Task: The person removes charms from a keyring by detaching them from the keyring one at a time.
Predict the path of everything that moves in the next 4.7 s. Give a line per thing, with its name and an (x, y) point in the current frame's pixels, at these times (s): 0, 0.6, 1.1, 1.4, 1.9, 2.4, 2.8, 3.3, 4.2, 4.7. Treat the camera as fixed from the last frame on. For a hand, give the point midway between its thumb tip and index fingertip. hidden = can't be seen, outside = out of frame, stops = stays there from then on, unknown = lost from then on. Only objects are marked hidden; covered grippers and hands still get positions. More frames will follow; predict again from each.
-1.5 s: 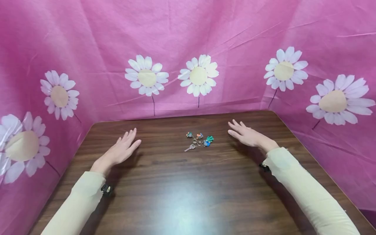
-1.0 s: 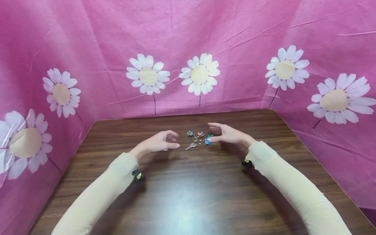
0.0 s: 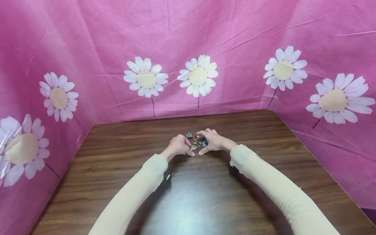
keyring with key and charms: (197, 142) (198, 144) (198, 143) (197, 143) (197, 144) (196, 144) (199, 147) (198, 150) (198, 164) (199, 162)
orange and blue charm: (199, 137) (200, 142) (200, 142) (200, 143) (200, 143) (200, 145) hidden hidden hidden hidden
left hand: (196, 153) (197, 153) (197, 154) (196, 152) (196, 153) (196, 151) (199, 147) (190, 147) (197, 167) (194, 165)
right hand: (201, 145) (202, 147) (202, 148) (202, 148) (202, 148) (201, 149) (198, 149) (202, 156) (200, 163) (199, 161)

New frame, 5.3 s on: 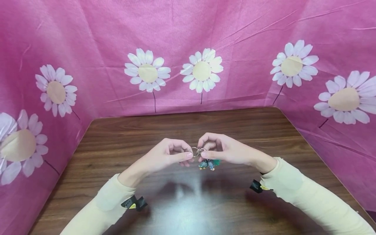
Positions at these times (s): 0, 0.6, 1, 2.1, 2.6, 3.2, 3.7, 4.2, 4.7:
keyring with key and charms: (201, 157) (192, 161) (193, 161) (193, 159) (194, 158) stops
orange and blue charm: hidden (202, 168) (187, 169) (206, 163) (208, 160) (208, 158) (211, 162) stops
right hand: (205, 154) (202, 158) (199, 168) (202, 159) (204, 155) (205, 152) (207, 156) (207, 158) (207, 154)

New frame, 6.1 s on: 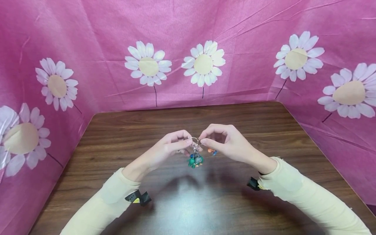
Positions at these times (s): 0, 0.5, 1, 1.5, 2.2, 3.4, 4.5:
keyring with key and charms: (195, 153) (194, 152) (193, 153) (196, 153) (190, 152) (189, 155) (189, 158)

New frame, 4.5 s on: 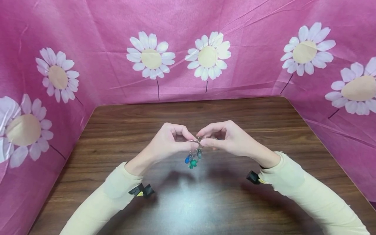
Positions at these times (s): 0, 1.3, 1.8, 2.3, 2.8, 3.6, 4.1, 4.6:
keyring with key and charms: (193, 154) (200, 151) (198, 152) (196, 149) (197, 146) (194, 153) (194, 152) (199, 153)
right hand: (204, 142) (206, 138) (204, 141) (206, 140) (206, 141) (208, 144) (207, 148) (210, 148)

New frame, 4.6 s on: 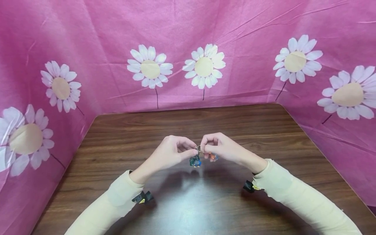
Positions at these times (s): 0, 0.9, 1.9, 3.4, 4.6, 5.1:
keyring with key and charms: (196, 157) (196, 155) (197, 156) (196, 157) (199, 156) (194, 148)
orange and blue charm: (213, 157) (216, 156) (214, 156) (215, 154) hidden (207, 172)
left hand: (200, 153) (200, 149) (199, 150) (200, 149) (200, 148) (198, 142)
right hand: (207, 152) (210, 153) (208, 152) (209, 151) (208, 155) (202, 166)

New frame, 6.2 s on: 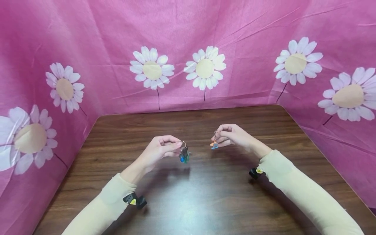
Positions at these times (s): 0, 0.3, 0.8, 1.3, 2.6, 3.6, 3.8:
keyring with key and charms: (184, 153) (182, 154) (182, 151) (183, 152) (191, 156) (195, 150) (195, 151)
left hand: (185, 146) (183, 147) (183, 144) (185, 145) (194, 148) (196, 143) (195, 144)

